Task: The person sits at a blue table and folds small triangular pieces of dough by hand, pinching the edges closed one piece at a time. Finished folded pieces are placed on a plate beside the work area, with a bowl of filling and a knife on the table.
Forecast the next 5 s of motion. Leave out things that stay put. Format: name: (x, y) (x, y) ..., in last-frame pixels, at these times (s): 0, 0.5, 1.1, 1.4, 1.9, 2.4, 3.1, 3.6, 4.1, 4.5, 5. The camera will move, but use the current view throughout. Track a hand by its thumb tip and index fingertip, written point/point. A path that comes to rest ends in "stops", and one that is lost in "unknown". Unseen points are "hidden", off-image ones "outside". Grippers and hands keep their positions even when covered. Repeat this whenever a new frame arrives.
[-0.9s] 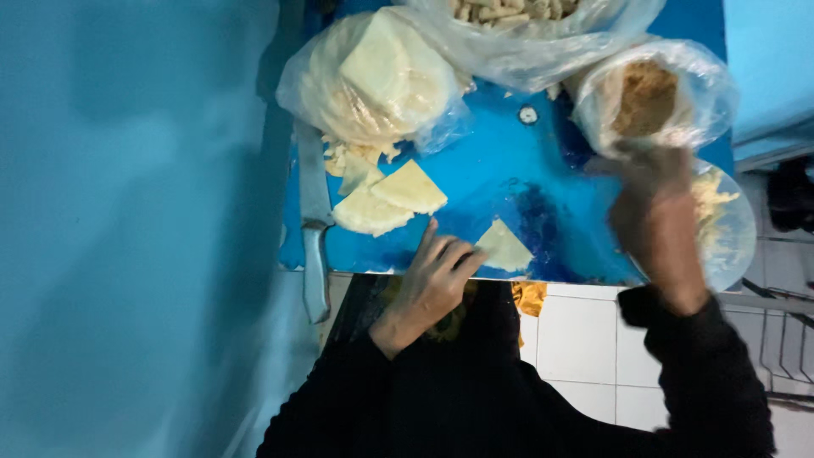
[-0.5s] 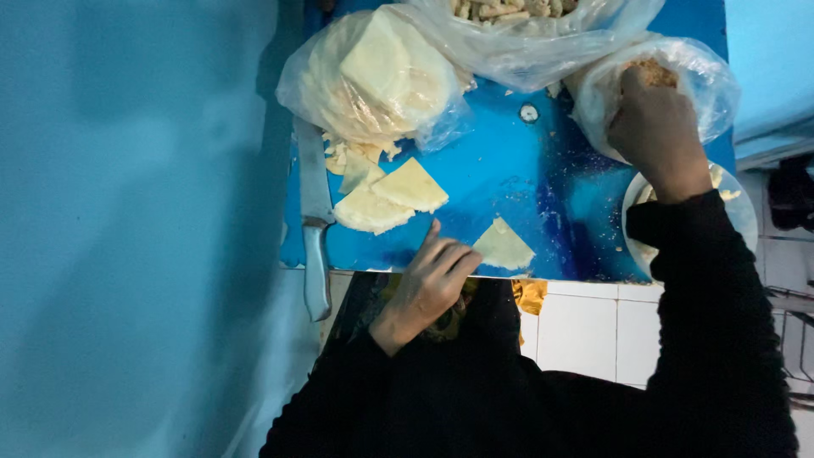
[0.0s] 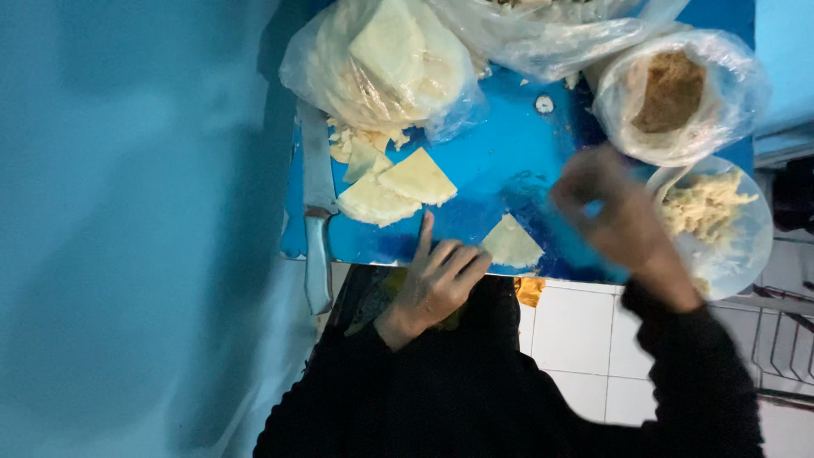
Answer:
triangular dough wrapper: (511, 244) (511, 244) (516, 244) (512, 243) (510, 236) (510, 235) (513, 229) (512, 231) (512, 222) hidden hidden
left hand: (479, 263)/(487, 255) (481, 262)/(486, 256) (496, 272)/(505, 258) (491, 271)/(504, 261) (500, 257)/(502, 254) (506, 263)/(510, 250) (503, 248)/(505, 240) (498, 257)/(500, 246) (486, 233)/(466, 187) (414, 221)/(407, 203) (401, 228)/(413, 198)
right hand: (559, 199)/(572, 184) (540, 253)/(541, 233) (546, 252)/(549, 218) (537, 261)/(539, 226) (524, 269)/(528, 227) (526, 252)/(525, 207) (529, 253)/(534, 210) (539, 249)/(526, 213) (531, 243)/(537, 185) (511, 151)/(496, 107) (432, 185)/(438, 141)

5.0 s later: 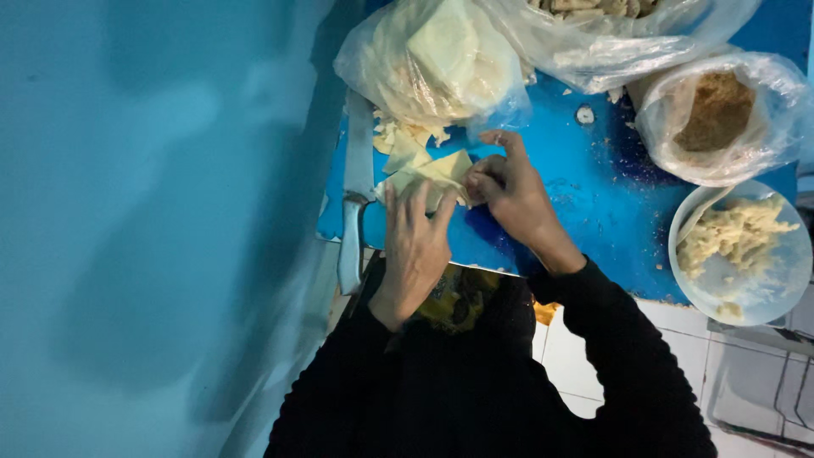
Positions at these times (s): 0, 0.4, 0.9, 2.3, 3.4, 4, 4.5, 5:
triangular dough wrapper: (450, 173) (468, 170) (532, 233) (542, 241) (536, 246) (534, 245) (546, 238) (546, 238)
left hand: (434, 217)/(449, 189) (432, 224)/(454, 189) (513, 276)/(530, 261) (522, 257)/(530, 247) (603, 312)/(628, 287) (521, 270)/(524, 251) (521, 256)/(533, 247) (526, 269)/(538, 258)
right hand: (469, 178)/(479, 136) (490, 167)/(504, 135) (546, 253)/(559, 224) (594, 272)/(590, 240) (699, 260)/(670, 244) (569, 252)/(547, 210) (654, 209)/(627, 182) (670, 122)/(695, 104)

